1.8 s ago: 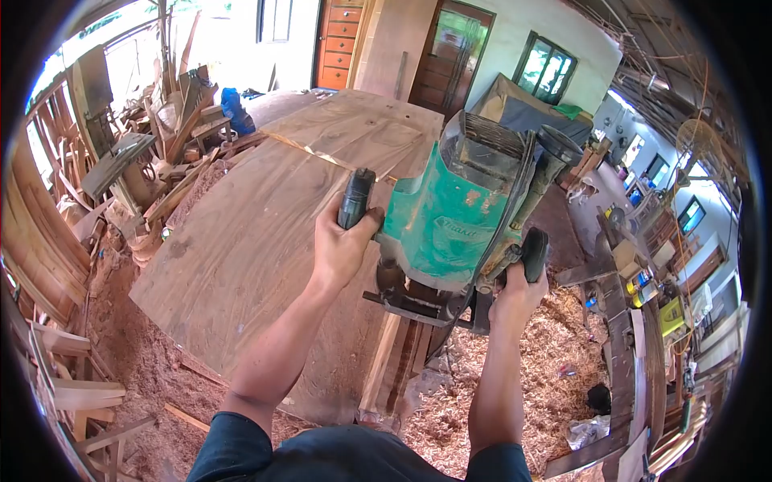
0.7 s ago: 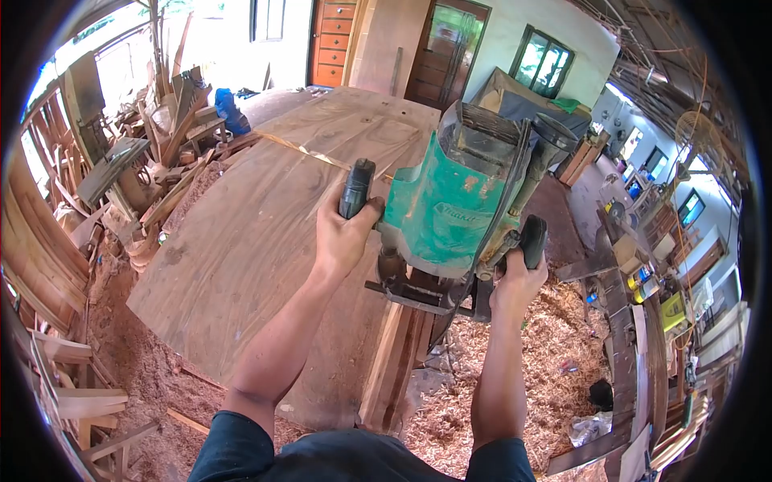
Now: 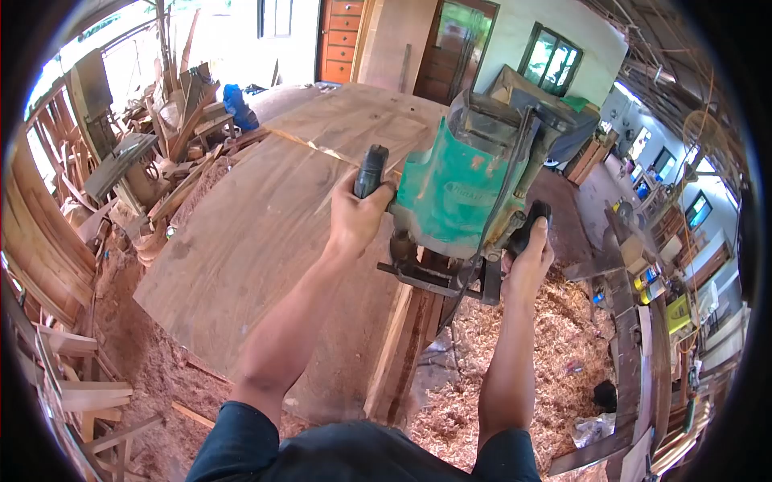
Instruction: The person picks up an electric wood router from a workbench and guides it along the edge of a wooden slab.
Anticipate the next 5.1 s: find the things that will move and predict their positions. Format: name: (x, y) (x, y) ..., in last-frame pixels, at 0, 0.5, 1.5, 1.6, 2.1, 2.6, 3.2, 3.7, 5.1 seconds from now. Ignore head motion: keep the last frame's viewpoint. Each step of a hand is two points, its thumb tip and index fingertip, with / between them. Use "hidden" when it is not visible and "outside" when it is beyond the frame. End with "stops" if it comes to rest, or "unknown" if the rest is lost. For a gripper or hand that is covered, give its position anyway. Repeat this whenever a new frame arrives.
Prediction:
green electric wood router: (460, 196) (456, 211) (454, 215) (456, 216) (453, 220) (452, 224) (450, 231) (450, 238) (445, 276)
left hand: (391, 183)/(387, 181) (373, 229)/(355, 202) (405, 278)/(396, 276) (406, 281)/(396, 280) (403, 288)/(393, 288) (403, 294)/(391, 293) (397, 300)/(388, 296) (396, 309)/(385, 304) (387, 343)/(375, 332)
right hand: (543, 218)/(522, 228) (543, 234)/(525, 243) (518, 245)/(518, 247) (516, 247)/(517, 249) (517, 255)/(518, 253) (519, 256)/(520, 262) (518, 268)/(518, 268) (518, 276)/(518, 278) (517, 314)/(519, 318)

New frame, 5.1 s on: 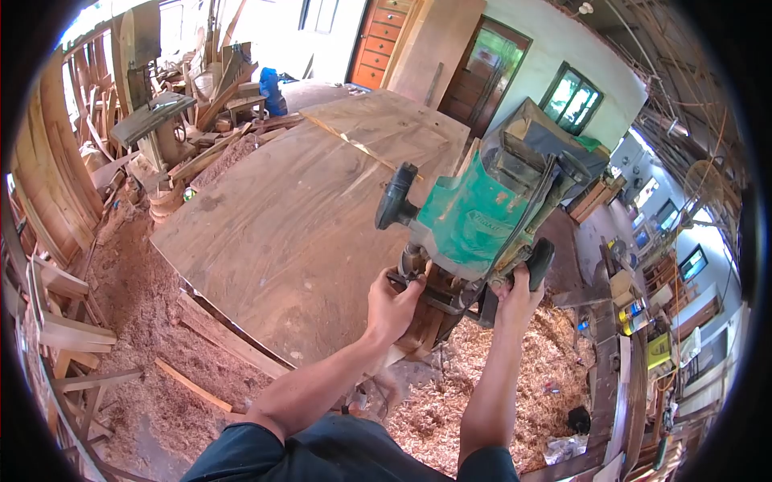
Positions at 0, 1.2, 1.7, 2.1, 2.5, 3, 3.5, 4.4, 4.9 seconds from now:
green electric wood router: (470, 228) (469, 248) (466, 260) (463, 265) (463, 267) (460, 268) (462, 279) (460, 292) (460, 297)
left hand: (420, 276)/(408, 272) (409, 303)/(398, 297) (404, 317)/(392, 309) (401, 324)/(391, 314) (378, 325)/(373, 300) (398, 224)/(387, 229) (390, 230)/(382, 239) (386, 242)/(375, 236) (382, 246)/(372, 249)
right hand: (519, 261)/(520, 267) (519, 290)/(518, 292) (518, 303)/(519, 310) (517, 310)/(518, 316) (516, 313)/(519, 316) (514, 314)/(519, 314) (515, 323)/(521, 320) (515, 338)/(518, 336) (515, 342)/(524, 338)

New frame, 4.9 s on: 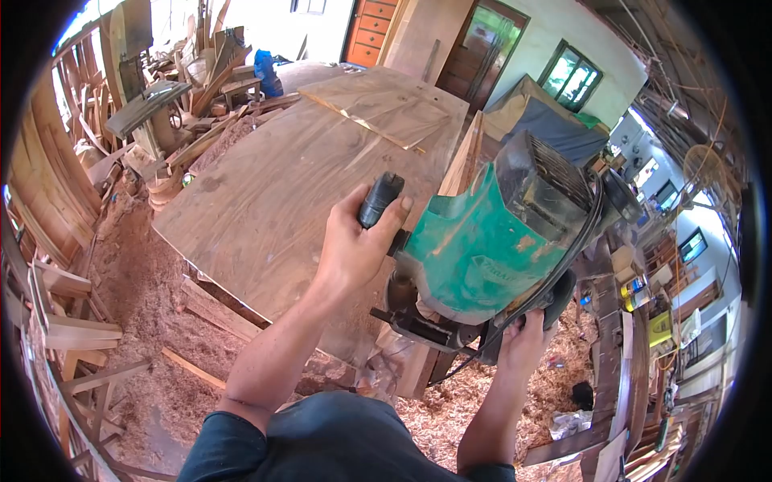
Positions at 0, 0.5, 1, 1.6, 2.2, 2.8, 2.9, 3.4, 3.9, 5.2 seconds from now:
green electric wood router: (481, 253) (481, 251) (482, 237) (485, 215) (487, 201) (481, 199) (481, 200) (486, 182) (487, 167) (489, 145)
left hand: (406, 201)/(393, 207) (410, 199)/(398, 198) (415, 188)/(403, 195) (425, 169)/(412, 179) (414, 160)/(410, 158) (429, 258)/(420, 240) (430, 257)/(420, 239) (437, 235)/(429, 226) (443, 216)/(435, 207) (453, 185)/(450, 183)
right hand: (533, 301)/(541, 297) (531, 299)/(539, 298) (532, 286)/(537, 280) (533, 258)/(536, 260) (535, 240)/(535, 245) (534, 238)/(534, 245) (535, 236)/(535, 245) (532, 217)/(532, 225) (530, 198)/(531, 205) (527, 171)/(528, 177)

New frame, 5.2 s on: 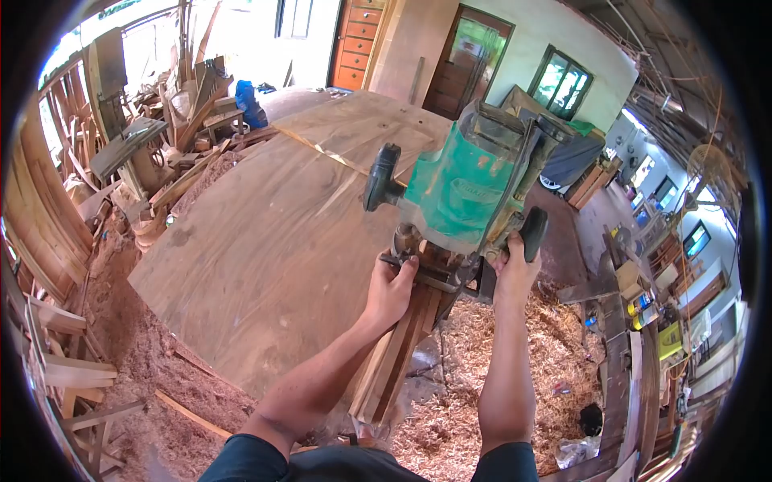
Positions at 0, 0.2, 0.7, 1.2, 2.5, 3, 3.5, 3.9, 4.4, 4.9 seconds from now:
green electric wood router: (461, 199) (462, 195) (462, 190) (462, 187) (465, 170) (467, 161) (466, 159) (465, 159) (462, 156) (458, 157)
left hand: (413, 258)/(411, 252) (415, 253)/(412, 248) (416, 246)/(412, 243) (420, 242)/(414, 238) (425, 219)/(422, 216) (429, 208)/(427, 210) (429, 204)/(430, 209) (426, 205)/(427, 210) (426, 208)/(424, 208) (429, 207)/(424, 203)
right hand: (513, 231)/(514, 237) (512, 227)/(515, 233) (510, 222)/(513, 228) (513, 216)/(513, 221) (511, 196)/(511, 202) (508, 187)/(511, 192) (507, 184)/(509, 185) stops

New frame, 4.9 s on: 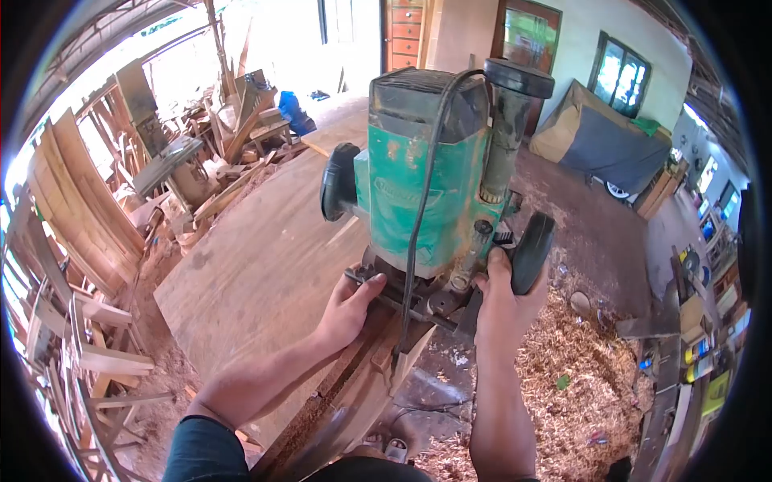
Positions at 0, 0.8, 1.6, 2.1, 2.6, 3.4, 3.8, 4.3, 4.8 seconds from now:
green electric wood router: (425, 199) (431, 189) (449, 171) (459, 160) (461, 163) (462, 163) (467, 151) (470, 145) (474, 141)
left hand: (378, 279)/(383, 267) (384, 267)/(392, 267) (405, 241)/(409, 247) (417, 227)/(418, 230) (420, 226)/(421, 221) (425, 222)/(420, 219) (433, 212)/(429, 207) (436, 203)/(436, 199) (441, 197)/(439, 196)
right hand: (496, 251)/(511, 246) (503, 240)/(512, 241) (510, 210)/(520, 210) (517, 194)/(525, 195) (520, 187)/(525, 192) (522, 186)/(525, 189) (524, 175)/(528, 179) (524, 168)/(527, 172) (526, 165)/(528, 168)

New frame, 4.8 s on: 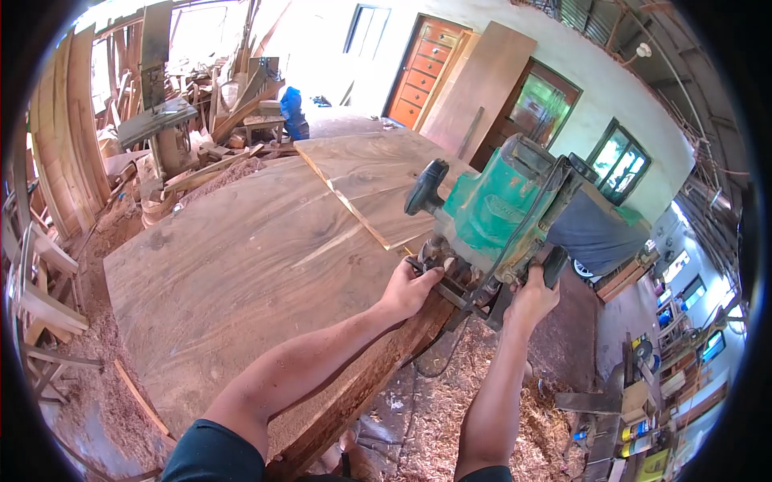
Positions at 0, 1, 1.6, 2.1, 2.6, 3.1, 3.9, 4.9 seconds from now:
green electric wood router: (492, 222) (499, 213) (501, 207) (501, 204) (499, 206) (501, 201) (502, 194) (508, 190)
left hand: (441, 269)/(437, 265) (449, 256)/(448, 253) (453, 250)/(450, 250) (456, 245)/(457, 245) (455, 250)/(454, 241) (456, 245)/(455, 244) (460, 237)/(460, 239) (469, 229)/(468, 230)
right hand: (536, 261)/(536, 263) (539, 250)/(540, 251) (538, 246)/(538, 247) (539, 242)/(541, 245) (540, 242)/(541, 247) (543, 236)/(543, 241) (541, 231)/(542, 236) (544, 222)/(543, 226)

